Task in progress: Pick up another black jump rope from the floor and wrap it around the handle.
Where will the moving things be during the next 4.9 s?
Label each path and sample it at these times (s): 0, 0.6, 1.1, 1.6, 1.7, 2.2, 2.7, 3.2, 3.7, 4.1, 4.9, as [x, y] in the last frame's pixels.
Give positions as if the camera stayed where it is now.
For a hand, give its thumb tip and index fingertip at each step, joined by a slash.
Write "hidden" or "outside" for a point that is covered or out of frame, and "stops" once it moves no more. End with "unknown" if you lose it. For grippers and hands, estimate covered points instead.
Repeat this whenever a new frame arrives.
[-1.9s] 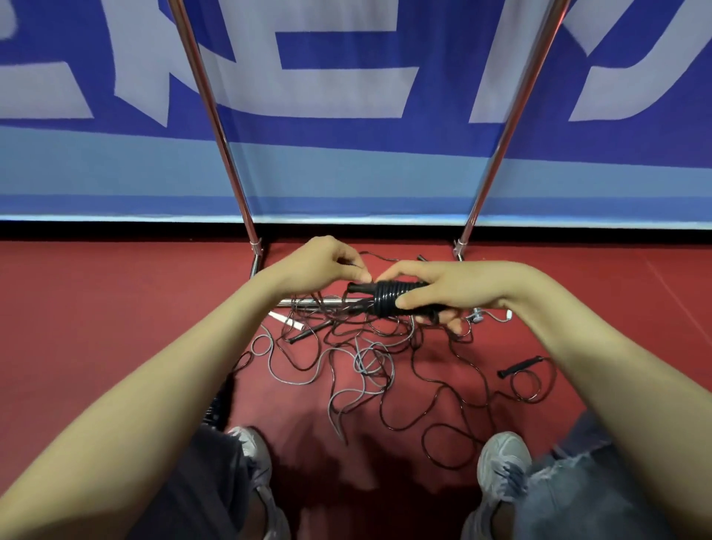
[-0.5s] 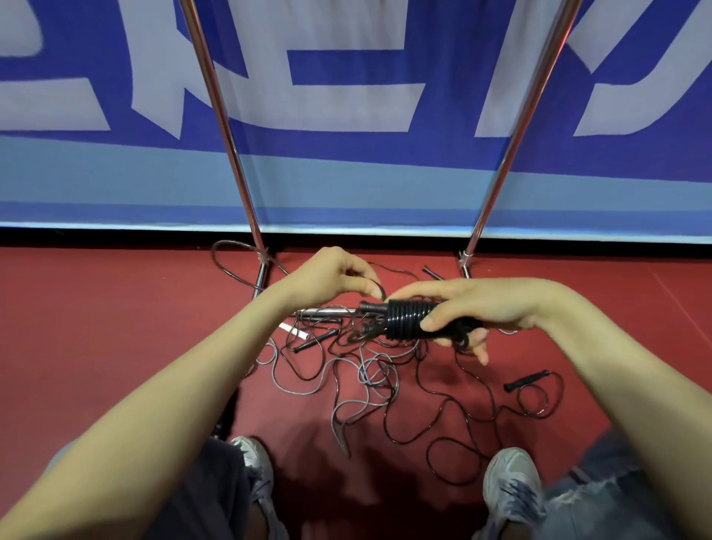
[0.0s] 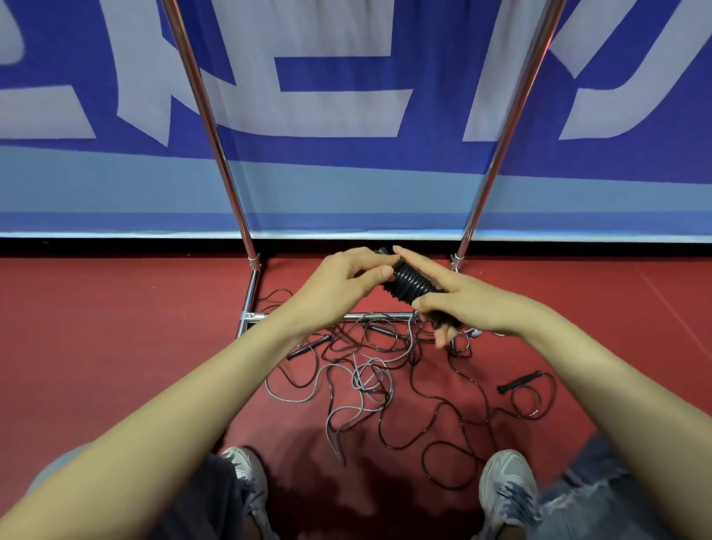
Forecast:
black jump rope: [409, 285] [420, 243] [393, 330] [400, 270] [401, 263] [393, 242] [394, 234] [375, 249] [369, 279] [370, 284] [375, 287]
left hand: [389, 268]/[401, 255] [375, 265]/[378, 281] [375, 306]/[373, 296] [378, 255]/[381, 238] [380, 256]/[385, 234] [376, 240]/[370, 234] [373, 227]/[382, 219] [369, 219]/[377, 218] [376, 259]/[378, 246] [383, 263]/[379, 245] [406, 267]/[386, 238]
right hand: [411, 303]/[389, 241] [423, 264]/[395, 205] [406, 343]/[366, 309] [400, 291]/[394, 221] [401, 286]/[388, 216] [397, 267]/[382, 198] [392, 263]/[392, 193] [409, 219]/[420, 159] [406, 242]/[409, 246] [403, 247]/[387, 234] [389, 246]/[393, 247]

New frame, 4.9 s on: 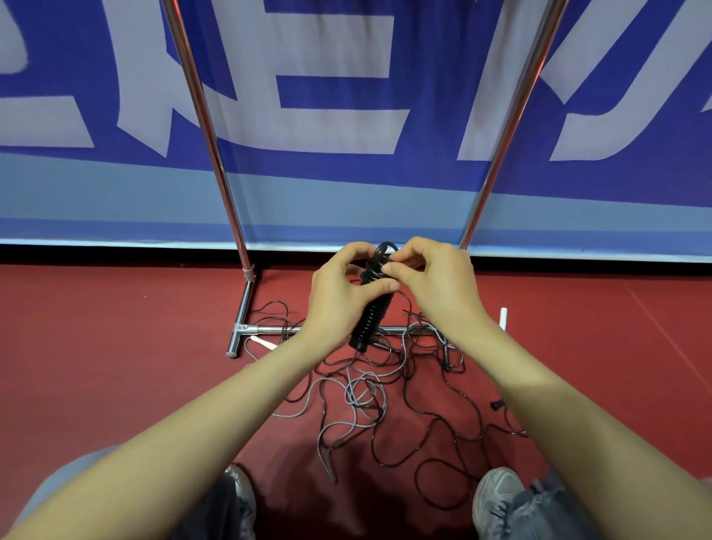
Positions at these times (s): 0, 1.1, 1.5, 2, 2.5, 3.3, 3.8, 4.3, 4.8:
black jump rope: [372, 303] [366, 317] [360, 334] [377, 299] [372, 311] [372, 338] [385, 320] [374, 343] [357, 312]
left hand: [403, 283]/[383, 254] [374, 284]/[373, 283] [374, 278]/[375, 281] [411, 310]/[383, 276] [413, 301]/[410, 275] [400, 317]/[406, 315] [402, 290]/[402, 281] [392, 298]/[395, 304] [329, 267]/[342, 269]
right hand: [385, 263]/[390, 263] [378, 281]/[370, 268] [368, 283]/[381, 289] [390, 267]/[393, 269] [418, 251]/[419, 251] [413, 244]/[414, 248] [397, 247]/[402, 250] [402, 246]/[402, 251] [348, 326]/[352, 276]

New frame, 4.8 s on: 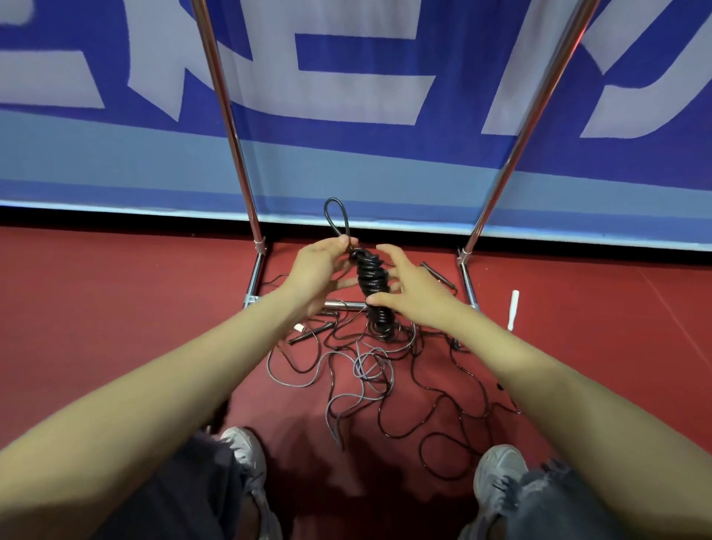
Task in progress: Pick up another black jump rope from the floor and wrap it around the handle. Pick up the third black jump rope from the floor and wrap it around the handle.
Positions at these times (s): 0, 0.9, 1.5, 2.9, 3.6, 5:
black jump rope: [375, 287] [252, 368] [225, 379] [232, 355] stops
black jump rope: hidden [361, 313] [361, 313] [373, 324] [378, 295] [364, 257]
left hand: [347, 240]/[361, 243] [226, 401]/[201, 375] [218, 390]/[201, 365] [359, 339]/[356, 329] [361, 309]/[363, 309] [381, 228]/[392, 237]
right hand: [364, 300]/[370, 251] [250, 376]/[259, 358] [225, 387]/[237, 367] [394, 335]/[397, 313] [394, 307]/[391, 294] [391, 311]/[386, 308]

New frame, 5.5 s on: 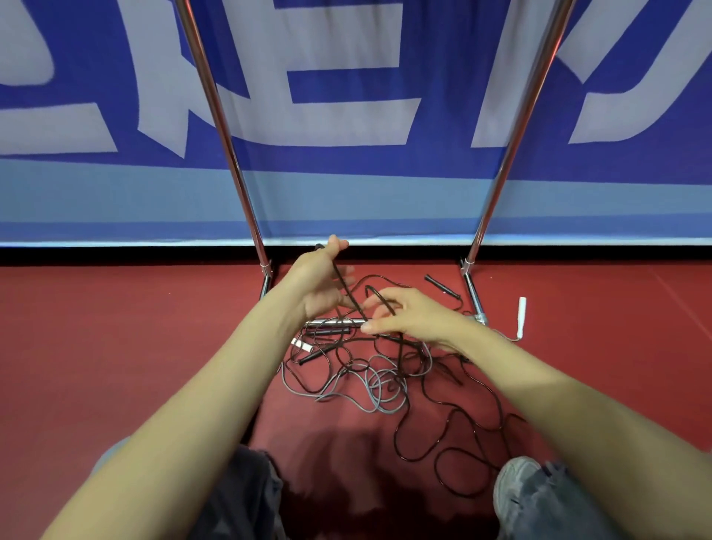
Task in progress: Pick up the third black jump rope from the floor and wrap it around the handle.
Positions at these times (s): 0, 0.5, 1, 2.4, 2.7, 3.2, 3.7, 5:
black jump rope: [362, 303] [410, 279] [415, 293] [414, 285] [384, 295] [378, 284] [380, 290] [414, 287]
left hand: [338, 239]/[355, 246] [394, 317]/[398, 291] [417, 309]/[410, 320] [420, 300]/[425, 308] [379, 261]/[387, 263] [338, 235]/[348, 236] [352, 244]/[359, 240] [422, 306]/[429, 290]
right hand: [361, 330]/[361, 314] [397, 254]/[393, 258] [418, 246]/[407, 253] [417, 227]/[409, 240] [416, 325]/[393, 317] [414, 290]/[419, 302] [377, 312]/[379, 277] [410, 242]/[409, 245]

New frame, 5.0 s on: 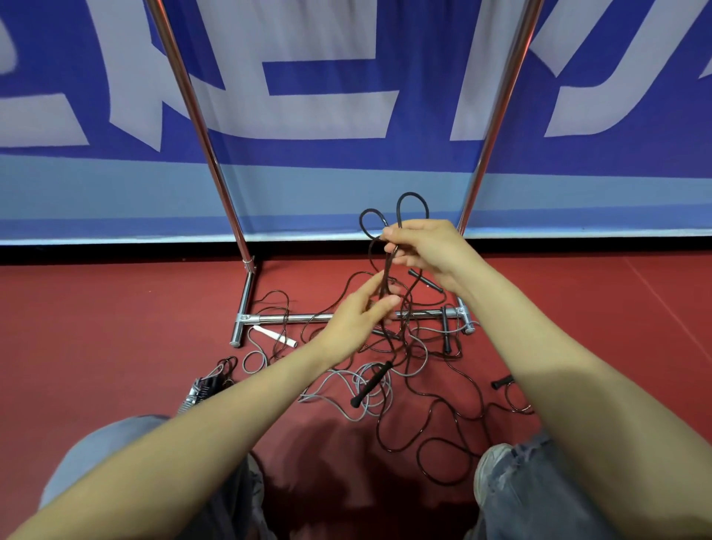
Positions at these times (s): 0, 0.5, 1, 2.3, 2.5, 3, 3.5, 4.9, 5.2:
black jump rope: [389, 278] [375, 281] [378, 297] [353, 292] [360, 313] [361, 306] [349, 300] [348, 285] [369, 276]
left hand: [396, 297]/[403, 280] [355, 234]/[365, 237] [368, 294]/[374, 282] [329, 243]/[344, 264] [349, 255]/[381, 290] [376, 268]/[377, 263] [351, 235]/[358, 236] [340, 248]/[351, 258] [354, 256]/[360, 250]
right hand: [384, 232]/[383, 236] [391, 312]/[370, 302] [379, 260]/[376, 258] [397, 271]/[396, 288] [390, 237]/[387, 256] [419, 219]/[406, 241] [365, 297]/[370, 297] [373, 266]/[367, 261] [380, 264]/[381, 260]

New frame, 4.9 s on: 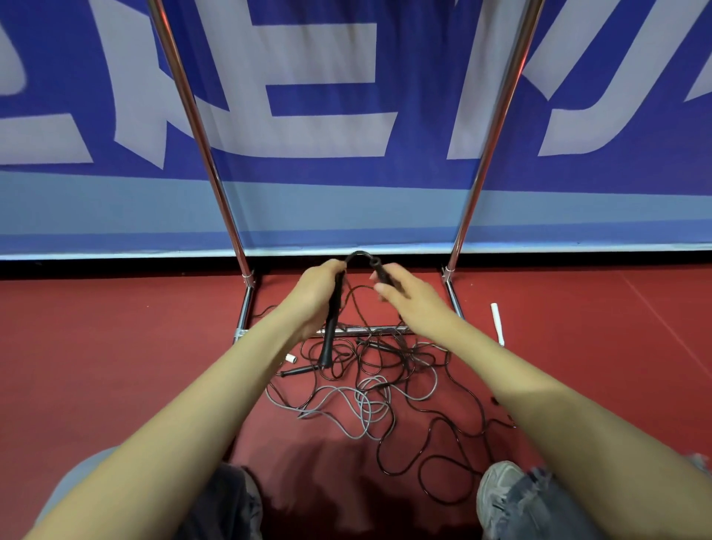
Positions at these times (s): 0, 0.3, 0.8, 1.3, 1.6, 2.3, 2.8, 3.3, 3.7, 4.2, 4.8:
black jump rope: [350, 303] [371, 293] [382, 294] [398, 308] [405, 303] [414, 233] [399, 238] [370, 243] [364, 259] [377, 250] [368, 266]
left hand: [342, 266]/[353, 276] [356, 273]/[362, 268] [346, 249]/[338, 261] [353, 258]/[343, 267] [360, 287]/[354, 290] [397, 275]/[396, 251] [388, 272]/[390, 255] [345, 231]/[339, 225] [324, 235]/[311, 213] [362, 249]/[355, 236] [367, 251]/[354, 231]
right hand: [375, 284]/[368, 278] [382, 281]/[382, 277] [369, 288]/[359, 273] [398, 310]/[375, 298] [419, 314]/[394, 292] [410, 224]/[404, 216] [388, 230]/[385, 220] [363, 265]/[378, 211] [364, 285]/[365, 226] [371, 271]/[380, 217] [353, 283]/[359, 228]

